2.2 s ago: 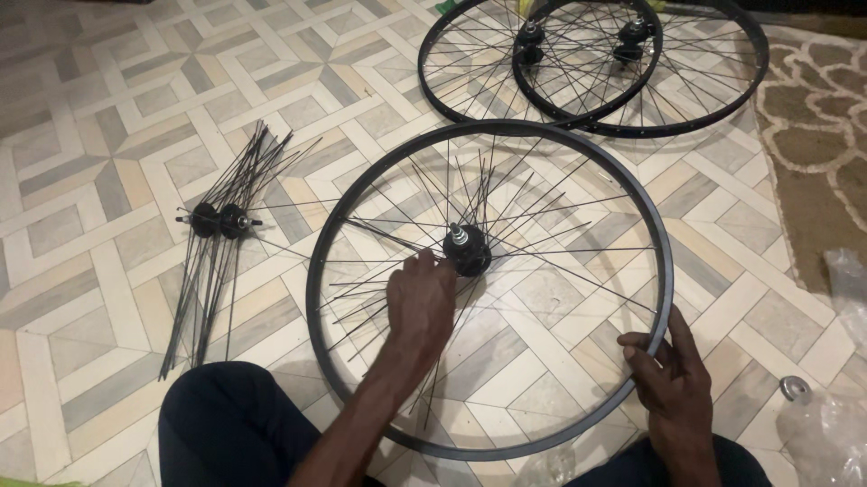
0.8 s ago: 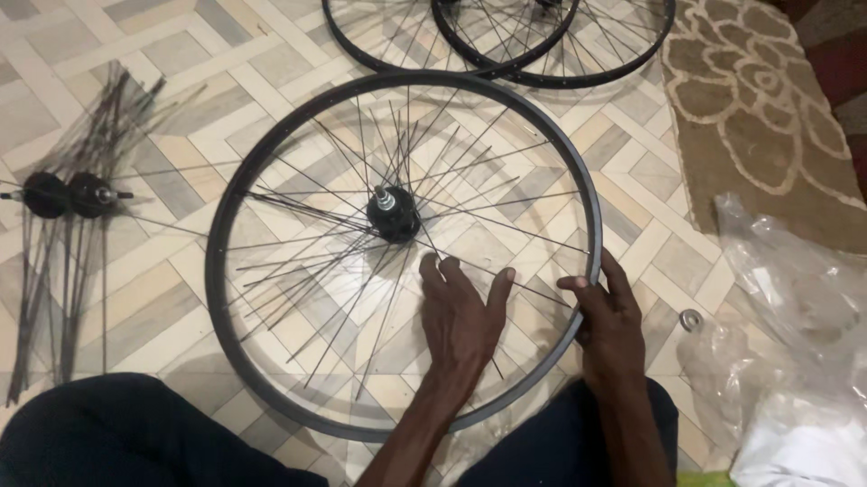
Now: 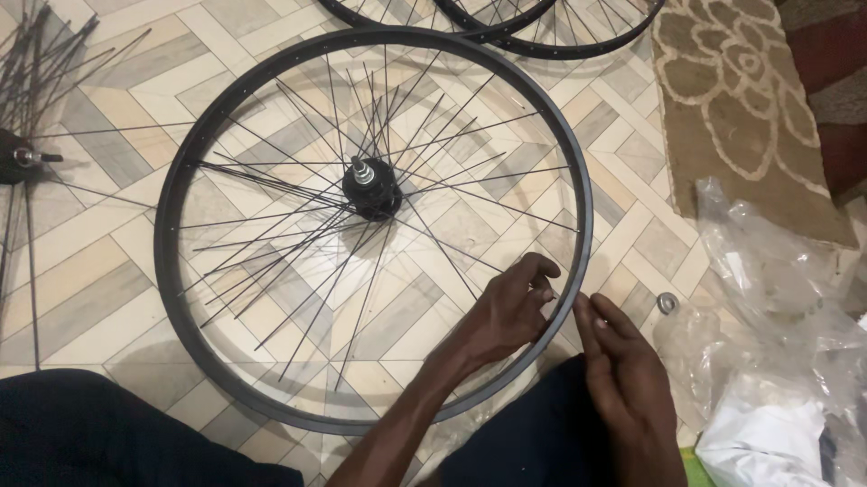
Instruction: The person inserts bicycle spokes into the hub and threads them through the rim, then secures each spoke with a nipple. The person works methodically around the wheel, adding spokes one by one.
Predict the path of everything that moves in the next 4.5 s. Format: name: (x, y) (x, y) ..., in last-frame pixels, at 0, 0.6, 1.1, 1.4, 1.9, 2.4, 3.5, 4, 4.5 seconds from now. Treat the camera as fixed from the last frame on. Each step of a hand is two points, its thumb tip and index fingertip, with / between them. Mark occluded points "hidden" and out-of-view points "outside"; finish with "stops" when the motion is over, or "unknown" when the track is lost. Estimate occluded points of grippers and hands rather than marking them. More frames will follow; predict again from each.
left hand: (545, 292)/(554, 277) (551, 294)/(558, 278) (544, 294)/(553, 283) (542, 294)/(551, 281) (541, 295)/(549, 283) (542, 290)/(547, 285) (559, 285)/(558, 245) (553, 278)/(557, 246) (549, 286)/(552, 239)
right hand: (604, 324)/(593, 302) (598, 315)/(591, 303) (571, 322)/(575, 312) (572, 318)/(573, 310) (565, 321)/(569, 316) (566, 315)/(571, 305) (556, 306)/(561, 288) (554, 306)/(558, 286) (551, 305)/(553, 287)

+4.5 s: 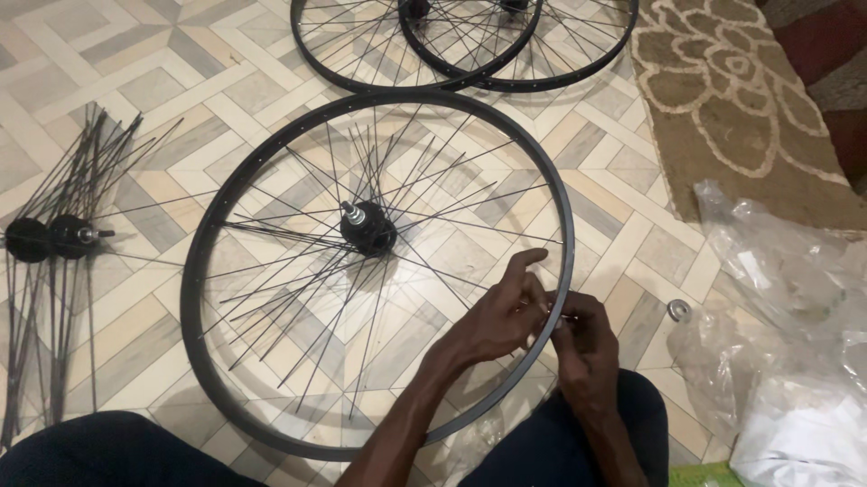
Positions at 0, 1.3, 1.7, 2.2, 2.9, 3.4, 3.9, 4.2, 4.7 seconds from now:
partly laced black bicycle wheel: (377, 273) (345, 249) (350, 250) (349, 249) (351, 245) (347, 248) (363, 259) (373, 253) (379, 252)
thin black spoke: (471, 284) (432, 271) (435, 273) (436, 274) (432, 276) (430, 275) (458, 274) (466, 268) (475, 261)
left hand: (547, 301)/(547, 256) (502, 319)/(483, 304) (491, 311)/(479, 301) (486, 313)/(481, 304) (482, 313)/(477, 309) (483, 314)/(477, 311) (509, 304)/(507, 305) (524, 296)/(520, 301) (532, 287)/(532, 292)
right hand: (556, 320)/(556, 302) outside outside outside outside outside outside outside (751, 463)/(752, 449)

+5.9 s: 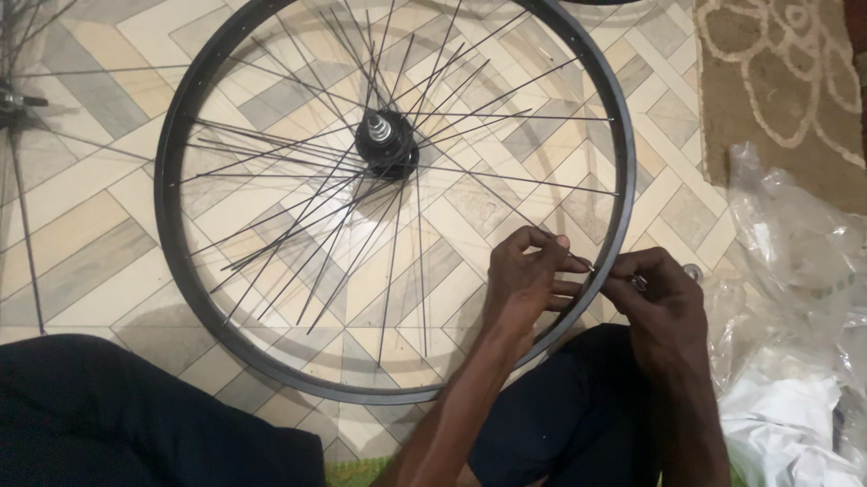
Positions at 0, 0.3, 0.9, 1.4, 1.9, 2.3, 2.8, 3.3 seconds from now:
partly laced black bicycle wheel: (394, 183) (391, 182) (401, 191) (399, 192) (387, 191) (388, 191) (400, 203) (394, 202)
handful of silver spoke nipples: (638, 283) (633, 279) (616, 271) (618, 274) (619, 277) (615, 275) (614, 277) hidden
left hand: (566, 236)/(563, 249) (562, 237)/(557, 249) (576, 246)/(553, 250) (583, 250)/(574, 260) (574, 249)/(570, 254) (576, 247)/(570, 255) (588, 253)/(567, 262) (579, 260)/(566, 261)
right hand: (606, 282)/(616, 274) (600, 280)/(611, 271) (596, 270)/(593, 261) (594, 276)/(591, 270) (589, 278)/(589, 276) (591, 276)/(588, 269) (592, 275)/(592, 258) (584, 277)/(584, 263)

